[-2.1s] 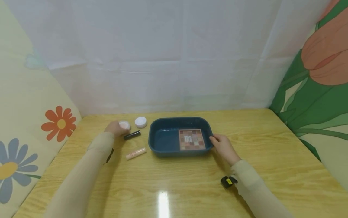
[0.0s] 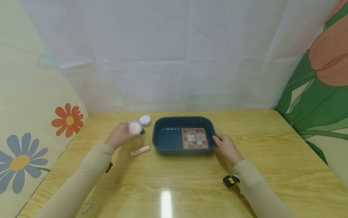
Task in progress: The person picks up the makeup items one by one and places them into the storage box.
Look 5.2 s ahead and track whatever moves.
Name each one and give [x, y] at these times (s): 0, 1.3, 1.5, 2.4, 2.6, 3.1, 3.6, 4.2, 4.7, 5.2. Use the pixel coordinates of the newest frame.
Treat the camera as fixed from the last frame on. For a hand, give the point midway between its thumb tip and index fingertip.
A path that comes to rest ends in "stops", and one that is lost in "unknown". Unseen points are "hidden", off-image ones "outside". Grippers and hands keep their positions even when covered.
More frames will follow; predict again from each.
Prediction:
round pink blush compact: [134, 128] [146, 133] [147, 134] [157, 133] [159, 134] [165, 136] [168, 138] [172, 141] [174, 142] [176, 143]
left hand: [135, 133] [148, 139] [150, 139] [158, 137] [160, 136] [166, 137] [169, 138] [170, 141] [173, 141] [176, 142]

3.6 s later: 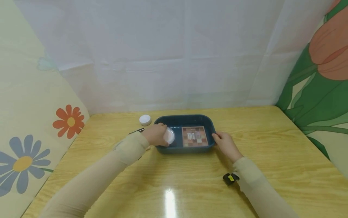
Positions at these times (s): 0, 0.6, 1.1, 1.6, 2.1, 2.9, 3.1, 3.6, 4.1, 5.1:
round pink blush compact: [167, 137] [171, 140] [173, 141] stops
left hand: [168, 137] [170, 140] [173, 140] [176, 141] [176, 142] [174, 141] [172, 140] [162, 134] [153, 132] [146, 127]
right hand: [214, 136] [214, 136] [214, 136] [214, 136] [214, 136] [214, 136] [214, 136] [214, 136] [216, 132] [216, 127]

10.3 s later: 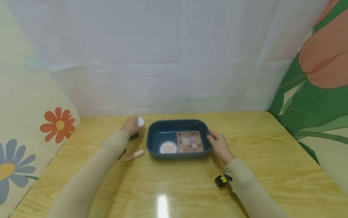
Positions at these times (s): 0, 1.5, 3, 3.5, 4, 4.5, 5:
small round white jar: [139, 123] [141, 127] [150, 127] [155, 127] [158, 128] [160, 130] [162, 131]
left hand: [141, 126] [144, 130] [152, 130] [158, 130] [160, 132] [161, 133] [162, 134]

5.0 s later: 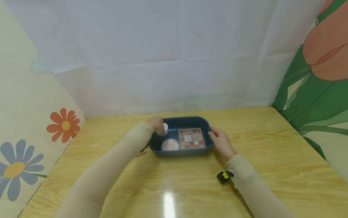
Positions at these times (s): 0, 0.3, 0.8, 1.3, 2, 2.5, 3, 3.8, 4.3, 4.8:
left hand: [164, 132] [165, 131] [169, 132] [170, 134] [168, 133] [164, 132] [159, 132] [145, 140] [143, 148] [142, 152]

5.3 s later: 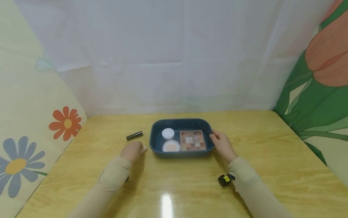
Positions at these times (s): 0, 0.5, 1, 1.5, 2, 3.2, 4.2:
peach makeup tube: [140, 151] [140, 151] [141, 150] [139, 147] [140, 142] [154, 138] [166, 132]
left hand: [144, 151] [144, 151] [142, 152] [142, 152] [140, 149] [153, 143] [167, 135]

